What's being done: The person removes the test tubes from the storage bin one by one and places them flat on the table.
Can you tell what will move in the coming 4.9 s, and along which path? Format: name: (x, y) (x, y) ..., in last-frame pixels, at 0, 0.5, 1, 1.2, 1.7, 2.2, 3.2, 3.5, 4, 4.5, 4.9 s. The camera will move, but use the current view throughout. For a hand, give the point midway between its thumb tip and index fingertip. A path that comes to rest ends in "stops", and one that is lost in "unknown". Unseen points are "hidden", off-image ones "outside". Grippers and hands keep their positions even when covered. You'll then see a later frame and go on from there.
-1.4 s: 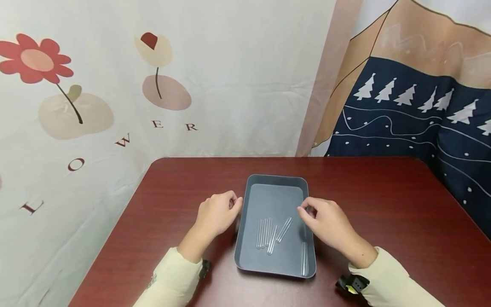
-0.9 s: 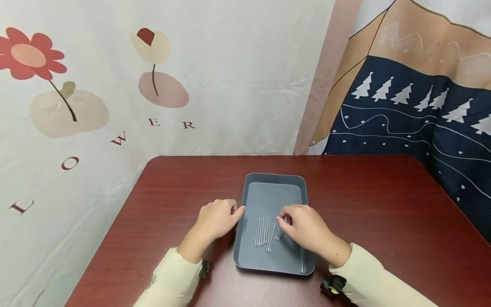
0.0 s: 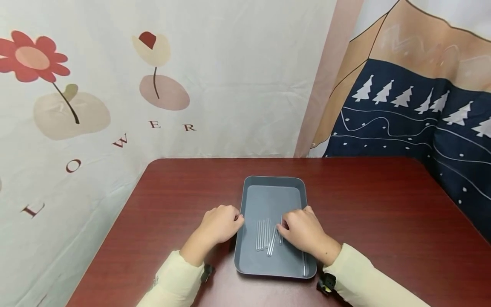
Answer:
pair of clear test tubes: (282, 233) (280, 231) (281, 229) (280, 229) (291, 217) (312, 210) (318, 222) stops
right hand: (277, 230) (277, 233) (276, 232) (276, 231) (285, 220) (306, 213) (314, 223) stops

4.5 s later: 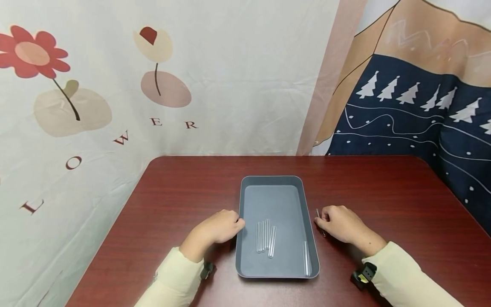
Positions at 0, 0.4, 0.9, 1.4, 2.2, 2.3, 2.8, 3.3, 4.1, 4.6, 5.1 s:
right hand: (316, 223) (316, 222) (317, 221) (319, 222) (312, 214) (308, 214) (282, 225) (271, 234) (268, 239) stops

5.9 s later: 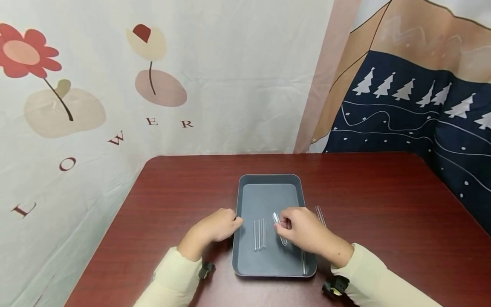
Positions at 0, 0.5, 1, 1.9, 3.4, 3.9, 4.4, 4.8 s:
pair of clear test tubes: (280, 229) (295, 221) (311, 216) (328, 217) stops
right hand: (276, 229) (290, 222) (306, 217) (324, 217) stops

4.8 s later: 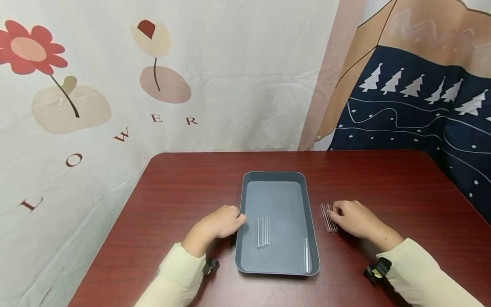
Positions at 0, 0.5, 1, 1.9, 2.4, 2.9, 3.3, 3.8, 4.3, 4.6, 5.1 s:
right hand: (328, 216) (328, 214) (312, 210) (288, 217) (278, 220) (268, 220) (265, 225) (264, 232) stops

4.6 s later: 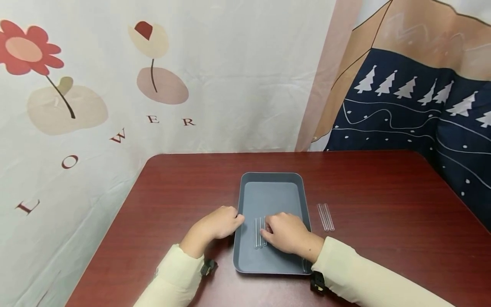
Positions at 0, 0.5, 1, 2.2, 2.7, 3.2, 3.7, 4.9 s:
pair of clear test tubes: (264, 231) (264, 231) (265, 231) (297, 212) (333, 205) (337, 213) stops
right hand: (261, 233) (261, 232) (262, 233) (293, 217) (328, 210) (333, 216) stops

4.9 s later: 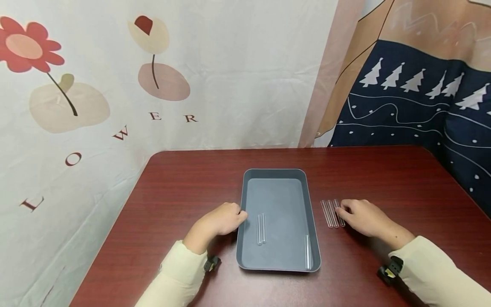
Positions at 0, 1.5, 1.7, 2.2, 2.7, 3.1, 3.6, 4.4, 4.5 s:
right hand: (335, 213) (311, 211) (300, 211) (277, 212) (264, 216) (258, 218) (256, 222) stops

